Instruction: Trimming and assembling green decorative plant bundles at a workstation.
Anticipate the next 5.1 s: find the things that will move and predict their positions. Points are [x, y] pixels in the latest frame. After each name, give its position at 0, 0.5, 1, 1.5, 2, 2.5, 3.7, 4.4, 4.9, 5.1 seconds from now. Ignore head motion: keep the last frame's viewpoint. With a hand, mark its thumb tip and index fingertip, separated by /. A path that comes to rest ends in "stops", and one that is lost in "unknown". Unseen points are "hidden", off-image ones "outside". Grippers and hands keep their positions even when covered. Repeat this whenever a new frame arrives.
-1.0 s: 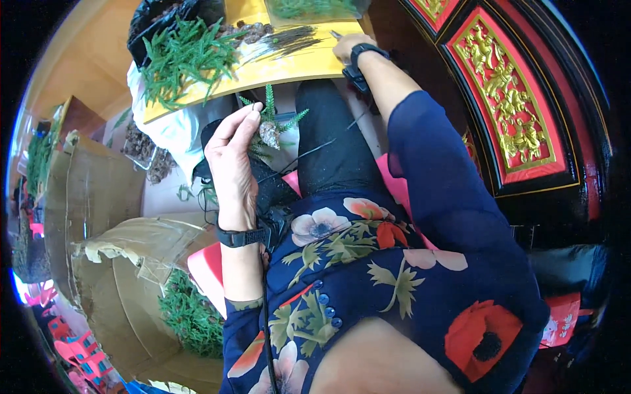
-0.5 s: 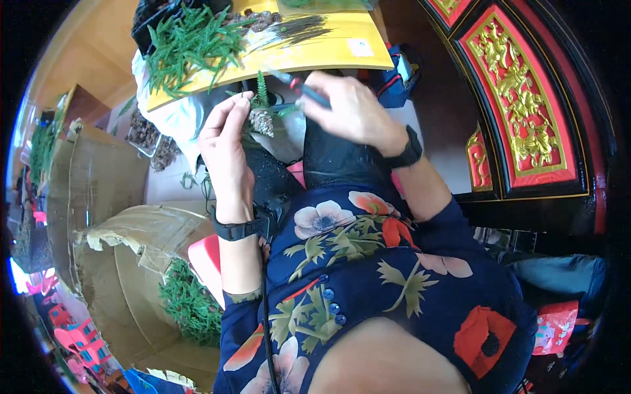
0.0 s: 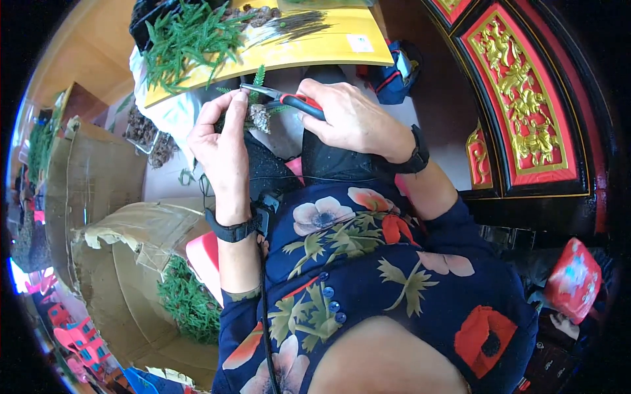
red and black needle-nose pliers: [284, 98] [285, 97] [280, 99] [271, 98] [228, 92] [231, 64] [242, 88] [236, 81] [226, 73] [229, 76]
green sprig bundle with pine cone: [258, 111] [257, 110] [252, 112] [247, 112] [227, 124] [207, 117] [221, 117] [222, 109] [212, 108] [213, 101]
left hand: [239, 97]/[240, 90] [235, 98]/[239, 88] [231, 99]/[231, 90] [229, 98]/[230, 92] [202, 111]/[211, 105] [184, 108]/[185, 97] [197, 109]/[204, 103] [198, 107]/[201, 96] [207, 103]/[202, 86] [209, 100]/[203, 84]
right hand: [306, 115]/[308, 101] [309, 115]/[310, 101] [296, 117]/[301, 107] [284, 118]/[292, 109] [249, 76]/[245, 67] [264, 73]/[253, 55] [280, 98]/[268, 84] [275, 97]/[260, 79] [217, 123]/[228, 101] [228, 115]/[234, 94]

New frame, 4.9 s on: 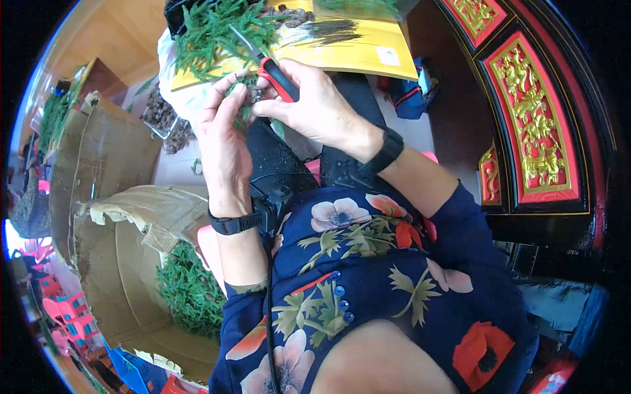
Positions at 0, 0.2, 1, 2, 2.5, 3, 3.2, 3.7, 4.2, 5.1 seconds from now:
red and black needle-nose pliers: [267, 66] [268, 69] [298, 80] [293, 83] [299, 79] [298, 87] [297, 86] [303, 81] [287, 98] outside
green sprig bundle with pine cone: [248, 97] [249, 90] [265, 98] [268, 101] [269, 105] [279, 114] [281, 114] [279, 114] [282, 129] outside
left hand: [244, 91]/[241, 74] [247, 88]/[242, 73] [252, 89]/[249, 75] [252, 91]/[256, 79] [249, 93]/[256, 80] [260, 104]/[270, 89] [260, 104]/[270, 88] [256, 98]/[270, 88] [257, 113]/[268, 100] [281, 56]/[249, 31]
right hand: [253, 112]/[264, 93] [262, 106]/[270, 87] [323, 104]/[311, 83] [317, 105]/[316, 87] [323, 102]/[301, 77] [323, 103]/[297, 84] [323, 103]/[300, 83] [326, 101]/[306, 82] [312, 107]/[295, 96] outside

